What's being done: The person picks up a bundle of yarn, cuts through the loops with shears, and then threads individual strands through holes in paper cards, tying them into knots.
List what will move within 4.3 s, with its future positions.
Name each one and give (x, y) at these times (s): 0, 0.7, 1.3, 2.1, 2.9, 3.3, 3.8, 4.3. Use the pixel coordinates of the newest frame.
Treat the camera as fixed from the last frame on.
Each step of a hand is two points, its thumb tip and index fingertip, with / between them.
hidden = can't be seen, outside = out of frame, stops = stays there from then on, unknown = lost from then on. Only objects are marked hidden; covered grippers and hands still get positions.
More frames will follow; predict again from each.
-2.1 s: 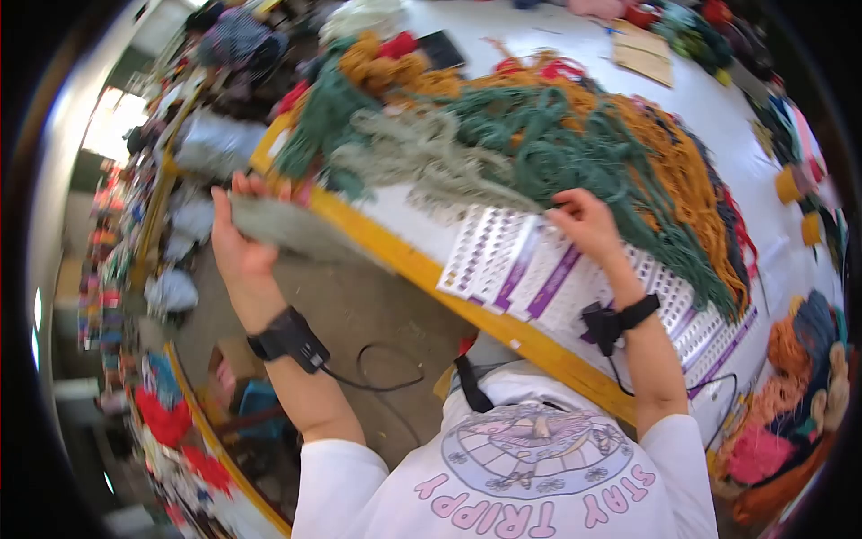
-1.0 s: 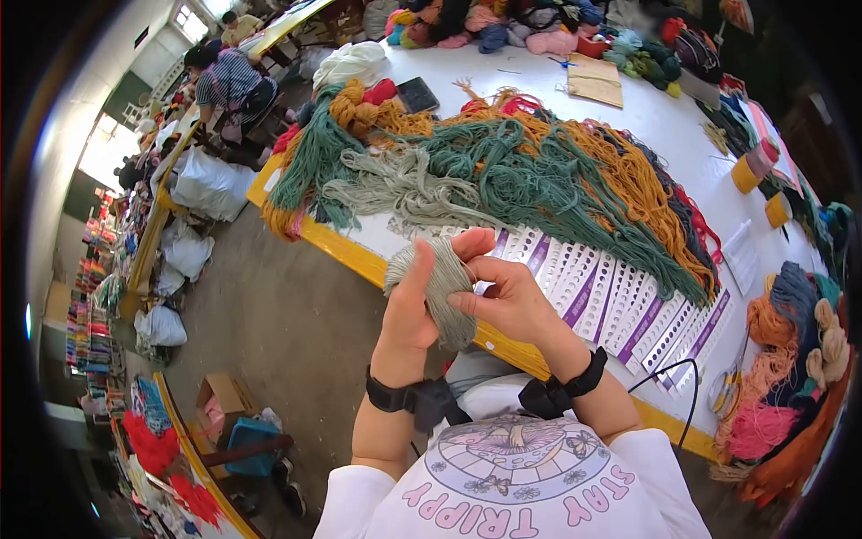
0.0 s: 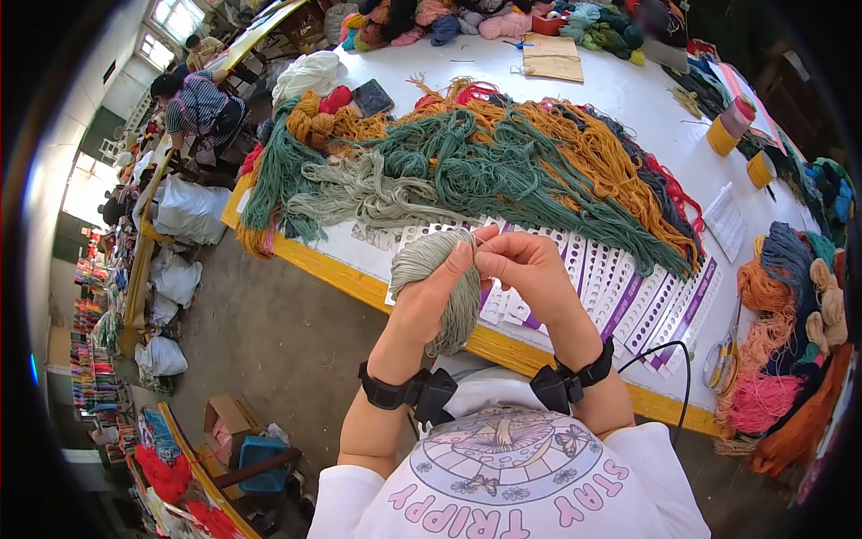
left hand: (464, 238)/(493, 238) (447, 228)/(484, 226) (439, 225)/(471, 233) (473, 245)/(479, 237) (457, 234)/(474, 230) (467, 242)/(476, 234) (448, 228)/(475, 232) (453, 230)/(480, 233)
right hand: (484, 257)/(475, 259) (485, 243)/(474, 245) (491, 247)/(481, 249) (499, 242)/(486, 250) (485, 254)/(476, 247) (497, 238)/(484, 240) (486, 243)/(475, 244) (477, 255)/(470, 256)

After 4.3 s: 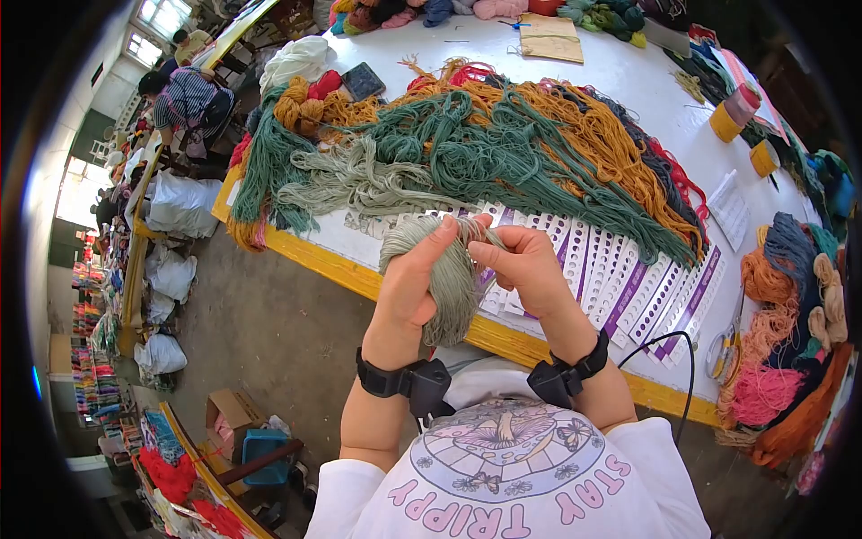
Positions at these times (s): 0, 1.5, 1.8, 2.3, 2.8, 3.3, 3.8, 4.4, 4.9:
thick sage green yarn bundle: (431, 256) (424, 261) (419, 259) (352, 310) (335, 310) (437, 215) (445, 216) (445, 221) (417, 213)
thin bunch of sage green strands: hidden hidden hidden (521, 225) (635, 256) (589, 247) (589, 252) (589, 254) (580, 228)
left hand: (451, 221)/(480, 223) (446, 228)/(472, 228) (450, 232)/(460, 225) (269, 289)/(280, 270) (292, 262)/(307, 283) (493, 207)/(493, 213) (490, 208)/(487, 213) (490, 213)/(491, 220) (460, 206)/(457, 206)
right hand: (477, 247)/(470, 248) (465, 250)/(463, 250) (473, 244)/(469, 246) (600, 167)/(597, 185) (690, 145)/(681, 156) (499, 216)/(495, 213) (508, 210)/(509, 208) (514, 202)/(508, 215) (511, 203)/(509, 212)

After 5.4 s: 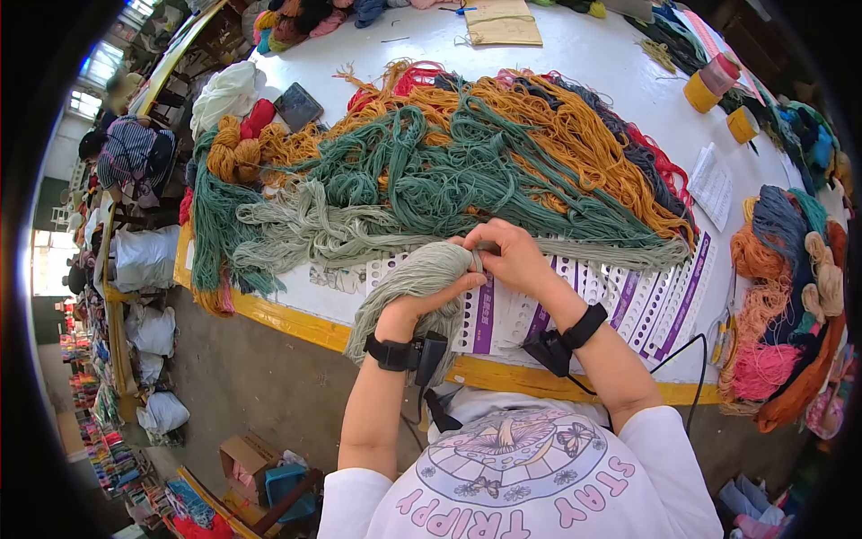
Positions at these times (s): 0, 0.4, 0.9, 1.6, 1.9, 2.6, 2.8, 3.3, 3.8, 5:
thick sage green yarn bundle: (423, 269) (275, 216) (402, 273) (363, 262) (375, 318) (437, 348) (438, 349) (439, 347) (433, 339) (432, 327)
thin bunch of sage green strands: (566, 248) (384, 218) (370, 227) (402, 237) (345, 250) (345, 250) (345, 250) (345, 250) (345, 250) hidden
left hand: (485, 279)/(479, 271) (270, 188)/(277, 183) (452, 248)/(451, 240) (392, 232)/(386, 222) (374, 271)/(429, 255) (449, 303)/(494, 287) (454, 303)/(502, 291) (462, 307)/(501, 295) (465, 301)/(489, 291) (460, 289)/(484, 278)
right hand: (482, 247)/(473, 235) (476, 235)/(477, 231) (471, 248)/(473, 239) (462, 254)/(468, 232) (437, 288)/(433, 286) (502, 319)/(490, 316) (499, 325)/(490, 323) (502, 322)/(494, 323) (513, 300)/(503, 306) (498, 303)/(493, 305)

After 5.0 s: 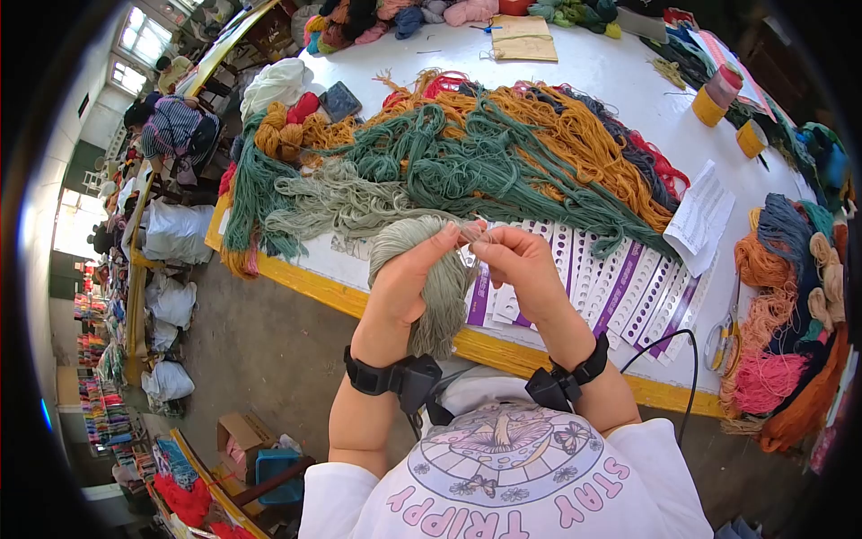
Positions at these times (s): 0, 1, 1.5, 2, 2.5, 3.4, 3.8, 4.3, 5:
left hand: (445, 224)/(469, 225) (452, 230)/(471, 229) (446, 224)/(476, 231) (455, 237)/(474, 230) (460, 241)/(468, 229) (442, 225)/(477, 231) (439, 227)/(471, 232) (441, 228)/(472, 232) (446, 234)/(456, 223)
right hand: (479, 245)/(476, 250) (482, 244)/(472, 246) (471, 250)/(466, 253) (476, 246)/(469, 247) (474, 244)/(466, 245) (469, 248)/(464, 252) (470, 251)/(462, 253) (467, 247)/(463, 254) (462, 244)/(462, 254)

